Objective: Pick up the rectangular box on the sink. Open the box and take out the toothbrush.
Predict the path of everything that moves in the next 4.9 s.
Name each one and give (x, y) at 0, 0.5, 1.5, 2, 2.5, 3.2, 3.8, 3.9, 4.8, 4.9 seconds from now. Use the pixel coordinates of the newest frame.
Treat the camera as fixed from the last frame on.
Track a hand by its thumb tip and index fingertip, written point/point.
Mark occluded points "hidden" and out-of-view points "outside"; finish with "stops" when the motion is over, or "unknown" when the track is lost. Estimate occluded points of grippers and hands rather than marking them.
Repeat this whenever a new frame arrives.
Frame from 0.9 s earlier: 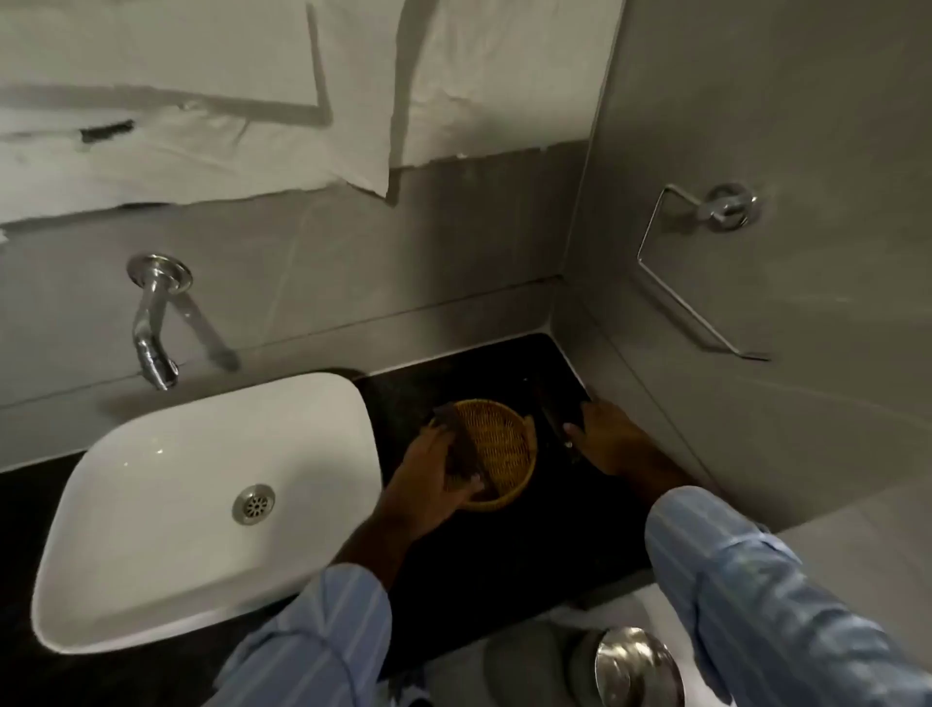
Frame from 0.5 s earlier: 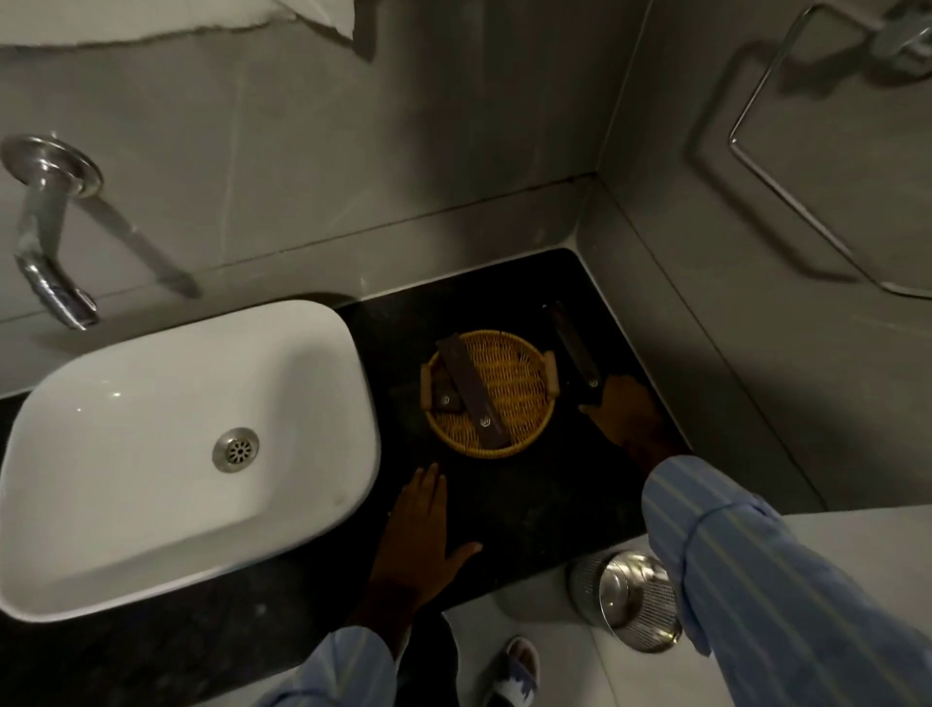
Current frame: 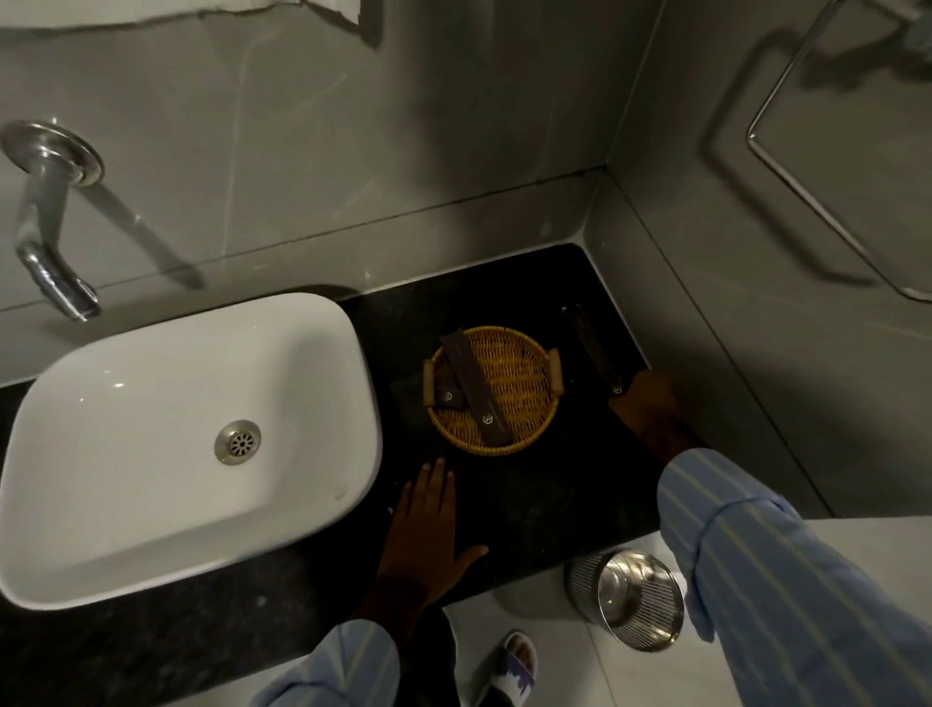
long dark brown box: (594, 348) (611, 308) (616, 186) (588, 174) (601, 158) (613, 20) outside outside outside (680, 110)
white toothbrush: hidden hidden hidden hidden hidden hidden hidden hidden (483, 251) (489, 276)
small red and blue toothpaste tube: hidden hidden hidden hidden hidden hidden (496, 188) (515, 166) (456, 365) (484, 380)
left hand: (491, 539)/(449, 465) (513, 444)/(460, 358) (528, 101)/(536, 95) (551, 86)/(515, 95) (474, 91)/(486, 109) (411, 145)/(472, 167) (478, 140)/(520, 167) (528, 161)/(557, 186) (471, 309)/(472, 342) (484, 329)/(485, 344)
right hand: (621, 401)/(634, 406) (648, 374)/(668, 373) (740, 304)/(741, 255) (691, 264)/(700, 248) (645, 156)/(625, 169) outside outside outside outside (840, 59)/(778, 96)

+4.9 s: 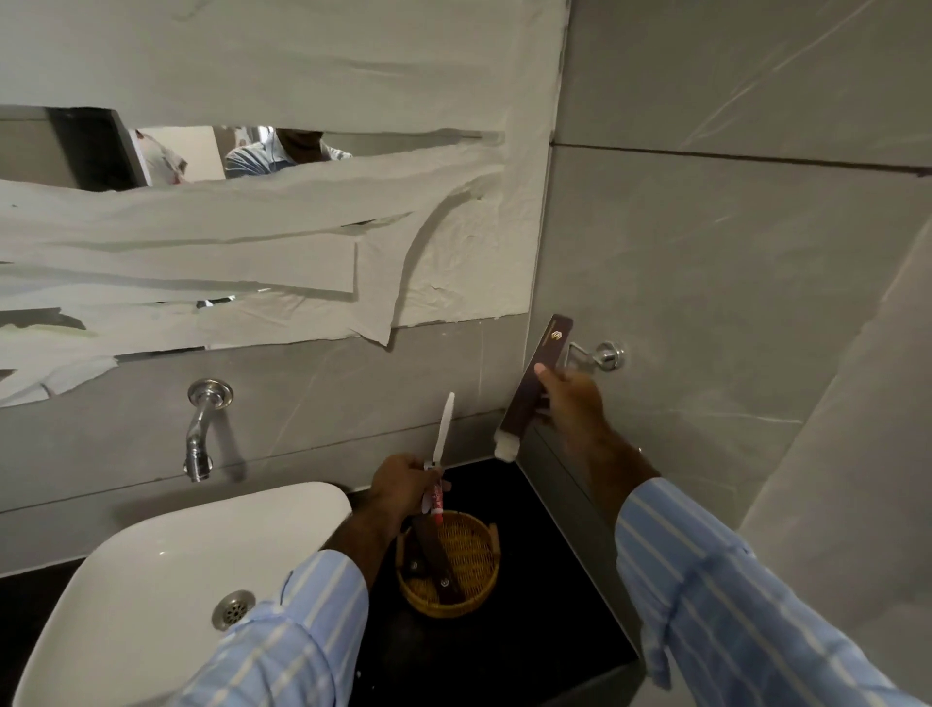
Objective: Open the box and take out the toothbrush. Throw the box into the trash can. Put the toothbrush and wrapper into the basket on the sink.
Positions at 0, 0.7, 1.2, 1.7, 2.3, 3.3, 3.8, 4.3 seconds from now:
long dark brown box: (536, 379) (552, 653) outside outside outside outside outside hidden
white toothbrush: (440, 445) (527, 618) outside outside (607, 703) (516, 566) (492, 526) (478, 520)
small red and blue toothpaste tube: (437, 500) (530, 673) outside outside outside (460, 526) (449, 513) (448, 523)
left hand: (437, 470)/(438, 481) (532, 638)/(529, 648) outside outside (602, 706)/(600, 694) (467, 530)/(455, 520) (445, 507)/(450, 500) (451, 522)/(453, 509)
right hand: (540, 369)/(535, 377) (577, 635)/(573, 643) outside outside (617, 693)/(615, 692) (514, 568)/(514, 558) (481, 520)/(492, 518) (473, 517)/(476, 512)

